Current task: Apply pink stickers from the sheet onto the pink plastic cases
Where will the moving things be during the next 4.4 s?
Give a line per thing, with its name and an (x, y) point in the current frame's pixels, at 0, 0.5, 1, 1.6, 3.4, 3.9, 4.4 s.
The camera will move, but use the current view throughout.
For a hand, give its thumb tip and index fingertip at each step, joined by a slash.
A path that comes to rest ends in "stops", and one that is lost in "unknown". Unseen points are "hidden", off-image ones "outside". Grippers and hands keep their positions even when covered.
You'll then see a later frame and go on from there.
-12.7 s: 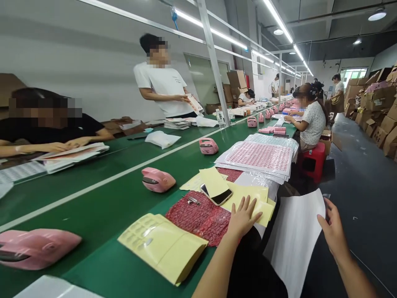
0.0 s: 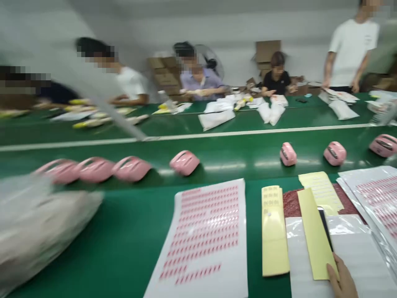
plain yellow backing strip: (316, 233) (345, 227) (355, 249) (339, 247) (329, 233) stops
smartphone in a pale case: (325, 230) (315, 226) (317, 221) (314, 222) (319, 229) (319, 229) (318, 221)
right hand: (329, 264)/(328, 256) (353, 265)/(348, 257) (358, 281)/(357, 269) (343, 276)/(336, 260) unknown

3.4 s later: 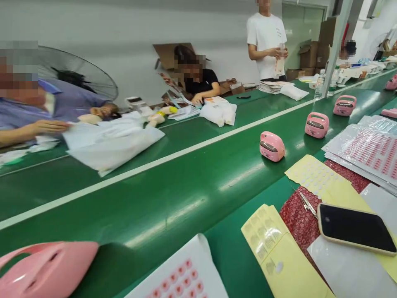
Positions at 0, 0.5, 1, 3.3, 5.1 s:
pink plastic case with handle: (43, 270) (43, 270) (43, 270) hidden (83, 266)

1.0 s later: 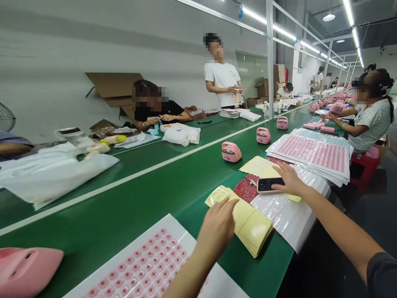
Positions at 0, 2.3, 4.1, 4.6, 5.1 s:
smartphone in a pale case: (272, 185) (282, 187) stops
pink plastic case with handle: (26, 272) hidden (56, 260) (93, 260) outside

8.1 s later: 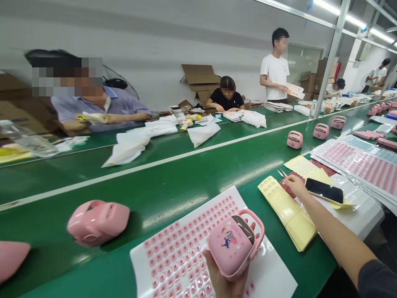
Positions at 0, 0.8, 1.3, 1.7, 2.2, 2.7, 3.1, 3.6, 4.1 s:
pink plastic case with handle: (234, 243) outside outside outside outside outside outside outside outside
small pink sticker: hidden hidden hidden (204, 220) (197, 286) (197, 290) (200, 295) hidden hidden
left hand: (206, 254)/(217, 229) outside/(135, 290) unknown
right hand: (283, 179)/(286, 184) (240, 278)/(231, 248) (224, 244)/(216, 231) (203, 226)/(201, 229) (196, 286)/outside (198, 290)/outside (201, 293)/(204, 276) (206, 230)/(201, 222) (190, 252)/(195, 254)

